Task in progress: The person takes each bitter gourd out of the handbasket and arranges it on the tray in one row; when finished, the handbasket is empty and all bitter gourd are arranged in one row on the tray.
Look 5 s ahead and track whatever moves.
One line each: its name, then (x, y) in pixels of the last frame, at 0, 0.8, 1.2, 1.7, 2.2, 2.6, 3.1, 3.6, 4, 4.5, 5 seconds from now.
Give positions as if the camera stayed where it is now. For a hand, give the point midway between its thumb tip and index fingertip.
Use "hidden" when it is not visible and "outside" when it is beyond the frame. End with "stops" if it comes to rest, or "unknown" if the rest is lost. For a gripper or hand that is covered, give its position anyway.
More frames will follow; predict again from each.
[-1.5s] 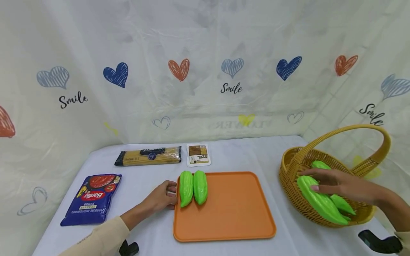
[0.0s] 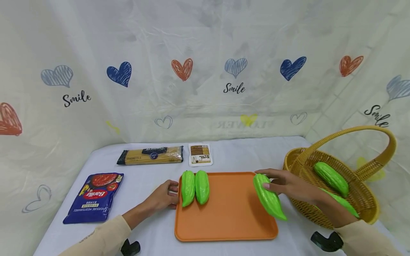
green bitter gourd: (269, 198) (248, 200) (241, 202) (229, 195) (222, 190) (220, 190) (216, 188) stops
right hand: (266, 180) (248, 182) (241, 184) (230, 180) (224, 176) (222, 177) (220, 176) (219, 176) (219, 176) (227, 177) (243, 182)

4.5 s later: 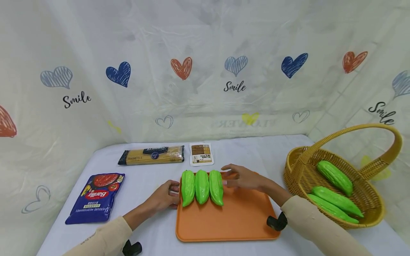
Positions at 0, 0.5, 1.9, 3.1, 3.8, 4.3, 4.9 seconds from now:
green bitter gourd: (338, 201) (338, 201) (338, 201) (338, 201) (335, 197) (335, 197) (331, 194)
right hand: (228, 176) (244, 182) (319, 195) (322, 182) (321, 184) (323, 185) (320, 180)

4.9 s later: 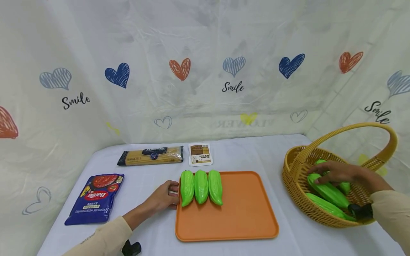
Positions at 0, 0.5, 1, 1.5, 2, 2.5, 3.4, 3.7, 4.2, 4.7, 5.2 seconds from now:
green bitter gourd: (329, 192) (326, 187) (323, 186) (324, 189) (324, 195) (323, 199) (315, 203) (309, 203) (299, 205) (278, 204) (261, 204)
right hand: (318, 179) (316, 173) (315, 169) (316, 170) (316, 173) (315, 178) (305, 181) (300, 184) (292, 186) (272, 187) (257, 191)

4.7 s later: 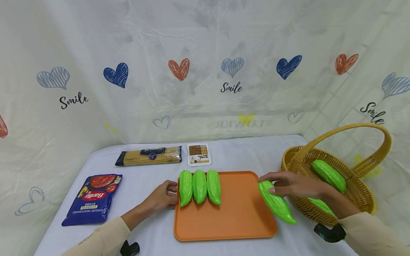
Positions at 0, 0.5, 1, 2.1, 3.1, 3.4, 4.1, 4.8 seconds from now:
green bitter gourd: (276, 203) (259, 204) (246, 197) (231, 186) (227, 186) stops
right hand: (270, 186) (256, 190) (243, 184) (230, 175) (228, 172) (229, 172) (239, 174) (279, 184)

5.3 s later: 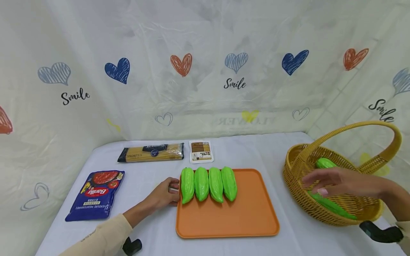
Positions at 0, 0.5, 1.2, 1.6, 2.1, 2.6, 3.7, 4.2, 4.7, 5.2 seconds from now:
green bitter gourd: (329, 166) (329, 166) (335, 174) (332, 174) (330, 176) (328, 175) (328, 177) (325, 182) (326, 192) (319, 202)
right hand: (317, 184) (328, 158) (329, 159) (326, 163) (325, 166) (324, 163) (329, 162) (325, 165) (323, 173) (315, 182)

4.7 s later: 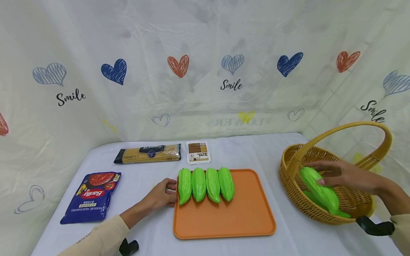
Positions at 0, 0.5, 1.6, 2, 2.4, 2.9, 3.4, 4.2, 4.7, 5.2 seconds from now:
green bitter gourd: (320, 190) (314, 199) (274, 203) (261, 201) (252, 198) (241, 191) (241, 188) (239, 185) stops
right hand: (318, 172) (310, 181) (271, 187) (259, 184) (252, 183) (246, 179) (244, 174) (241, 172) stops

